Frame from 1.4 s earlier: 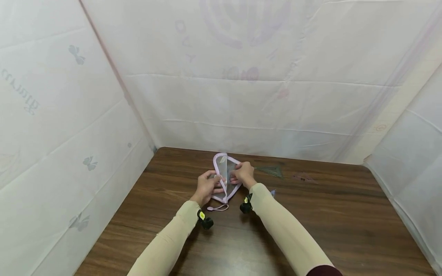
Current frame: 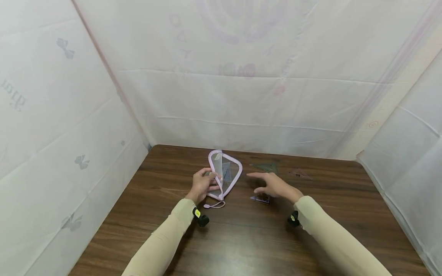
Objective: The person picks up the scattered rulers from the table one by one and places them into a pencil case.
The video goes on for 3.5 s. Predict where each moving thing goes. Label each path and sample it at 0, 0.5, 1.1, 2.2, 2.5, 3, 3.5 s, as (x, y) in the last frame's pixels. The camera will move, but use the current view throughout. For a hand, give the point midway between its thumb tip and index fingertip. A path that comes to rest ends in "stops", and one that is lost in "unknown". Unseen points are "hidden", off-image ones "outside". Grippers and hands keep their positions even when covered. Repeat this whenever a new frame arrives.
purple transparent triangle ruler: (261, 198) (263, 196) (265, 195) (281, 180) (282, 180) (280, 172) (271, 163)
right hand: (246, 183) (258, 195) (259, 196) (281, 177) (281, 176) (278, 169) (270, 159)

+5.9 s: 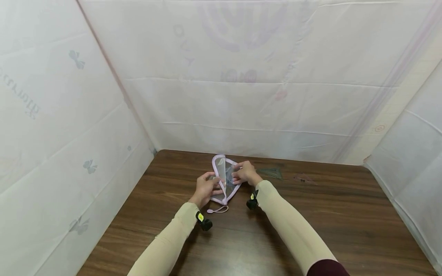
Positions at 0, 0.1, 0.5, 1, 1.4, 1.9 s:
right hand: (227, 173) (227, 173) (226, 172) (227, 171) (229, 171) (246, 167)

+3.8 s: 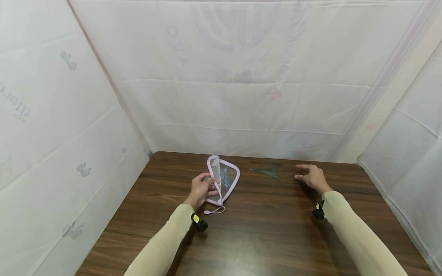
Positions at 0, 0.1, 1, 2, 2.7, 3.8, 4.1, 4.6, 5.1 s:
pink transparent triangle ruler: (295, 176) (295, 176) (296, 176) (300, 175) (302, 169) (299, 161) (292, 159) (277, 159) (263, 161)
right hand: (291, 172) (291, 172) (291, 173) (301, 172) (304, 166) (299, 158) (292, 156) (277, 156) (262, 158)

